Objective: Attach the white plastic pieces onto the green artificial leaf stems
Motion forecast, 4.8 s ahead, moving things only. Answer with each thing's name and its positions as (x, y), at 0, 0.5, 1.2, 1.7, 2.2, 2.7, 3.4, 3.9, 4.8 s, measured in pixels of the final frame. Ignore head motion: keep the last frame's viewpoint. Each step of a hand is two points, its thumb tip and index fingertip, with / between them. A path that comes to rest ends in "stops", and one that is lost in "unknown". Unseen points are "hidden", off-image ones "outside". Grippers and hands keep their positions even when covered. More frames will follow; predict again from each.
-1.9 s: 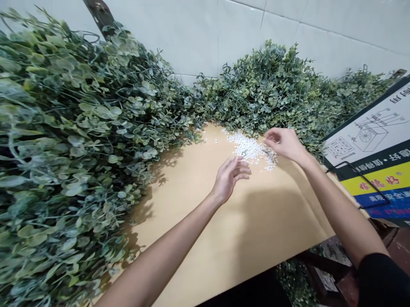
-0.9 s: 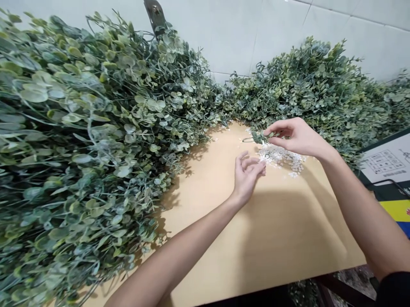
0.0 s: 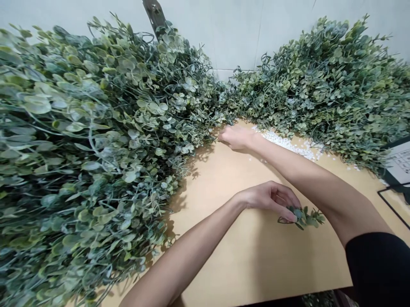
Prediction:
green artificial leaf sprig: (304, 217) (305, 214) (299, 213) (288, 177) (285, 174) (288, 172) (278, 161) (281, 164) (279, 164)
left hand: (295, 221)/(300, 209) (295, 219)/(301, 207) (297, 221)/(291, 202) (292, 185)/(279, 175) (289, 180)/(277, 167) (286, 173)/(276, 171) (279, 172)/(270, 162) (285, 176)/(272, 163) (272, 169)/(262, 164)
right hand: (227, 142)/(225, 144) (251, 147)/(248, 146) (255, 161)/(254, 166) (289, 156)/(282, 157) (297, 160)/(292, 157) (295, 161)/(295, 161) (288, 173)/(289, 171) (284, 177)/(285, 179) (284, 172)/(288, 172)

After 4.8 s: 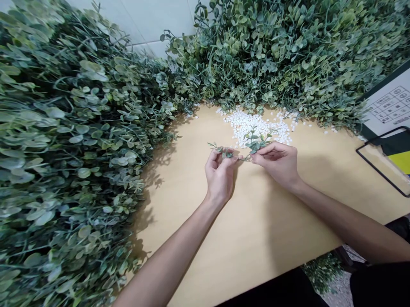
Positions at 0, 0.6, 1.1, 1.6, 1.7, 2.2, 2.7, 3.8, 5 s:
green artificial leaf sprig: (245, 149) (254, 166) (256, 167) (253, 172) (252, 174) (252, 176) stops
small white plastic piece: hidden hidden (259, 149) (258, 149) (257, 150) (255, 152) (254, 154) (254, 156) (252, 159)
left hand: (237, 157)/(226, 154) (248, 158)/(251, 155) (252, 160)/(246, 158) (248, 156)/(246, 159) (248, 156)/(247, 162) (247, 158)/(247, 165) (248, 157)/(249, 165) stops
right hand: (251, 157)/(256, 156) (271, 130)/(272, 131) (256, 158)/(260, 147) (256, 157)/(257, 148) (256, 155)/(256, 148) (256, 156)/(253, 151) (256, 158)/(253, 154) (255, 160)/(254, 158) (254, 163)/(251, 158)

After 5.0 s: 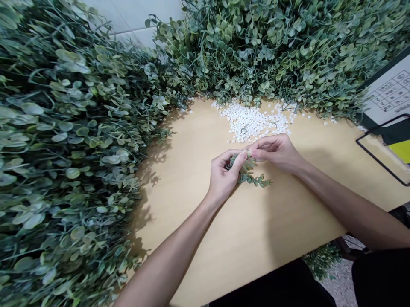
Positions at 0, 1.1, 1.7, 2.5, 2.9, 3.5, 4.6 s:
green artificial leaf sprig: (248, 172) (247, 167) (243, 154) (245, 155) (246, 154) (247, 156) (248, 161)
small white plastic piece: (249, 153) (244, 147) (237, 145) (228, 142) (229, 141) (229, 148) (235, 147)
left hand: (248, 154)/(249, 157) (240, 149)/(241, 155) (256, 158)/(243, 149) (250, 154)/(238, 150) (253, 156)/(244, 150) (248, 151)/(245, 154) (250, 152)/(249, 158)
right hand: (251, 157)/(249, 152) (250, 146)/(249, 139) (260, 138)/(254, 133) (263, 141)/(251, 138) (264, 136)/(255, 135) (264, 138)/(255, 135) (259, 138)/(257, 134)

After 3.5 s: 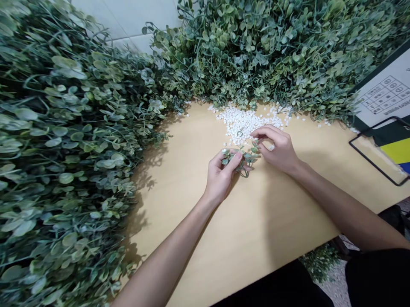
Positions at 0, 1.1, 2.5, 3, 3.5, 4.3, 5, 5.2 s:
green artificial leaf sprig: (242, 159) (244, 163) (240, 167) stops
small white plastic piece: (224, 151) (230, 150) (227, 151) (227, 151) (228, 150) (228, 151) (232, 158) (232, 158)
small white plastic piece: (252, 137) (254, 138) (248, 152) (249, 153) (248, 153) (249, 153) (249, 158) (248, 159)
left hand: (243, 154)/(240, 157) (245, 154)/(245, 160) (243, 155)/(241, 161) (244, 154)/(242, 161) (244, 155)/(242, 162) (244, 155)/(242, 162) (247, 158)/(245, 165) (247, 159)/(245, 166)
right hand: (259, 141)/(250, 138) (254, 141)/(253, 137) (251, 162)/(251, 141) (251, 163)/(251, 141) (252, 162)/(251, 142) (253, 162)/(252, 142) (251, 167)/(251, 150) (249, 166)/(250, 152)

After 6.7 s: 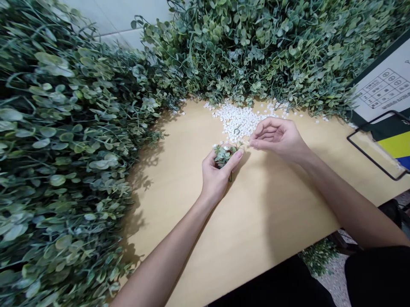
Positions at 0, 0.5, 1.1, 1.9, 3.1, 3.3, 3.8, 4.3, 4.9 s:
green artificial leaf sprig: (225, 155) (224, 155) (223, 155) (223, 156) (222, 159) (222, 158) (246, 149) hidden hidden
small white plastic piece: (250, 142) (246, 145) (243, 149) (243, 148) (239, 153) (239, 154) hidden hidden hidden
left hand: (242, 153)/(235, 151) (239, 152)/(237, 156) (238, 151)/(236, 158) (239, 152)/(236, 158) (239, 153)/(238, 157) (238, 153)/(237, 158) (238, 153)/(238, 143) (239, 152)/(241, 144) (240, 153)/(241, 146)
right hand: (251, 147)/(256, 136) (247, 148)/(253, 138) (246, 150)/(250, 142) (245, 150)/(250, 142) (241, 156)/(253, 150) (240, 158)/(252, 151) (262, 150)/(278, 136) unknown

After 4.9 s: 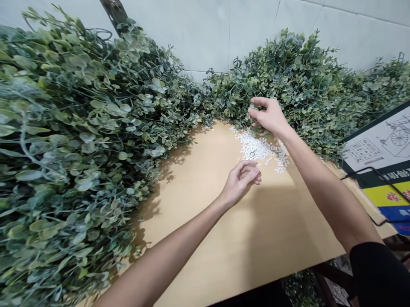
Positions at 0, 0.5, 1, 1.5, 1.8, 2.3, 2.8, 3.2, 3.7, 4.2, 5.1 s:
green artificial leaf sprig: (252, 111) (245, 128) (261, 166) (253, 167) (255, 163) (255, 163) (259, 179) (256, 182) (257, 184) (255, 185) (254, 187)
small white plastic piece: hidden hidden hidden hidden hidden hidden hidden (272, 151) (267, 158) (263, 164) (260, 170)
left hand: (259, 169)/(258, 166) (246, 162)/(240, 155) (255, 168)/(249, 163) (251, 163)/(251, 165) (252, 162)/(251, 161) (253, 167)/(251, 167) (259, 169)/(256, 179) (258, 167)/(242, 181) (261, 173)/(257, 165) (258, 168)/(254, 170) (257, 169)/(253, 175)
right hand: (246, 114)/(248, 103) (247, 106)/(249, 122) (262, 134)/(254, 150) (270, 161)/(265, 160) (272, 160)/(265, 159) (280, 155)/(275, 151) (273, 159)/(265, 157) (274, 155)/(271, 152) (268, 160)/(268, 154) (265, 170)/(266, 158) (263, 177)/(264, 163)

